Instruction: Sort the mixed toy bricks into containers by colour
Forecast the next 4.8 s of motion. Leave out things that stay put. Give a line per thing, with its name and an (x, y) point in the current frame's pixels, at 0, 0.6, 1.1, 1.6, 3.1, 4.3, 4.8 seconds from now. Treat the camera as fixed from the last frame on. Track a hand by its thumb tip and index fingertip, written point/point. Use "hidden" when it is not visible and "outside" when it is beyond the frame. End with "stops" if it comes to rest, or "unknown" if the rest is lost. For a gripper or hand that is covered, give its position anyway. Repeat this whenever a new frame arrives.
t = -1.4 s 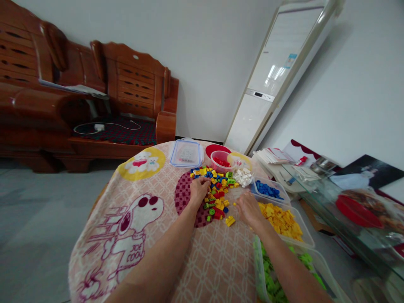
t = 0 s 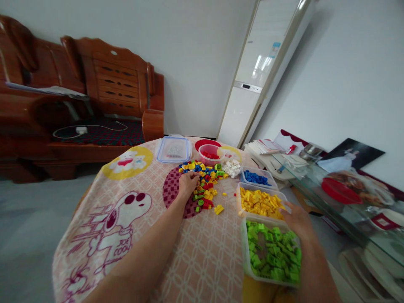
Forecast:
clear tub of yellow bricks: (263, 204) (255, 204) (248, 201) stops
left hand: (198, 178)/(200, 176) (199, 177)/(203, 175) (215, 194)/(217, 191) (219, 186)/(223, 180) (219, 186)/(225, 180) (216, 209)/(220, 206) (215, 192)/(216, 190)
right hand: (282, 209)/(283, 205) (273, 207)/(270, 204) (269, 208)/(267, 205) (269, 209)/(269, 207) stops

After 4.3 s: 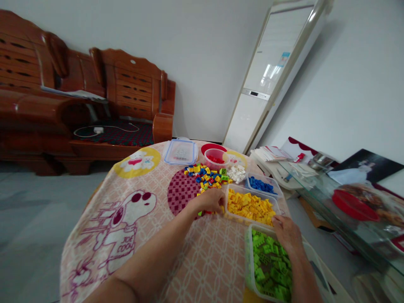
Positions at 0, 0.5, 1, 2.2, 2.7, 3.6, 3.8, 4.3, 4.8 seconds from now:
yellow brick: hidden (220, 194) (223, 192) (243, 216) hidden hidden hidden hidden hidden
left hand: (219, 213)/(223, 210) (218, 196)/(220, 195) (222, 195)/(224, 192) (240, 216)/(240, 212) (233, 196)/(238, 187) (210, 200)/(214, 198) (213, 195)/(215, 195) (226, 191)/(231, 184) (202, 188)/(204, 190)
right hand: (275, 218)/(273, 219) (275, 218)/(273, 219) (275, 218)/(273, 219) (243, 218)/(243, 215) (254, 211)/(254, 202) (281, 220)/(280, 218) stops

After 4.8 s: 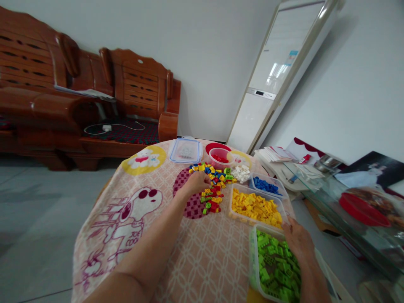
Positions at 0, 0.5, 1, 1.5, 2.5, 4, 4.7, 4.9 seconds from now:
left hand: (207, 186)/(209, 188) (205, 190)/(207, 189) (212, 185)/(212, 185) (218, 184)/(221, 182) (209, 192)/(211, 190) (220, 191)/(219, 193) (226, 187)/(229, 187) (205, 181)/(207, 182)

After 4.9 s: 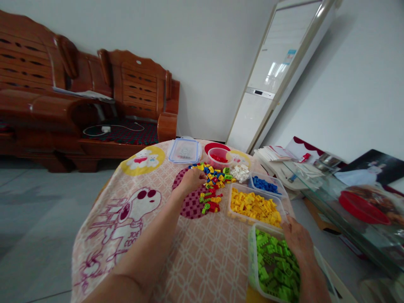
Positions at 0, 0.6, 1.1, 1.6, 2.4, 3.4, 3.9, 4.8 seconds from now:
left hand: (204, 181)/(206, 182) (201, 196)/(203, 196) (226, 191)/(230, 189) (218, 188)/(222, 187) (222, 192)/(226, 192) (219, 196)/(220, 197) (223, 194)/(225, 193) (214, 197)/(217, 198)

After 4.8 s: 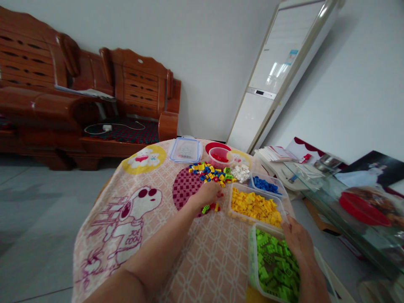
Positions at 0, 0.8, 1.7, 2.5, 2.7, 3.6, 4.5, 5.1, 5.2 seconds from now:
green brick: hidden hidden hidden (211, 185) (237, 197) hidden hidden hidden hidden
left hand: (215, 196)/(218, 198) (215, 207)/(219, 205) (205, 185)/(206, 185) (207, 186)/(210, 187) (231, 198)/(234, 199) (207, 186)/(212, 184) (211, 191)/(215, 190) (221, 189)/(224, 188) (228, 193)/(231, 192)

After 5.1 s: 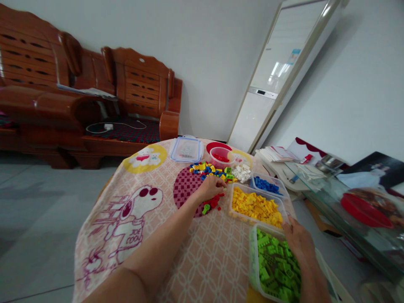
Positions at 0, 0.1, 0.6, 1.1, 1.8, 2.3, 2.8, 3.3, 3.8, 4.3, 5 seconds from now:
long green brick: (206, 199) (206, 199) (206, 199) (206, 199) (208, 191) (209, 186) hidden hidden hidden hidden hidden
left hand: (222, 189)/(225, 188) (229, 193)/(232, 192) (257, 225)/(263, 223) (248, 212)/(251, 209) (207, 204)/(211, 197) (204, 187)/(212, 185) (222, 186)/(222, 188) (265, 239)/(270, 234) (209, 195)/(210, 194) (204, 205)/(208, 204) (225, 195)/(225, 196)

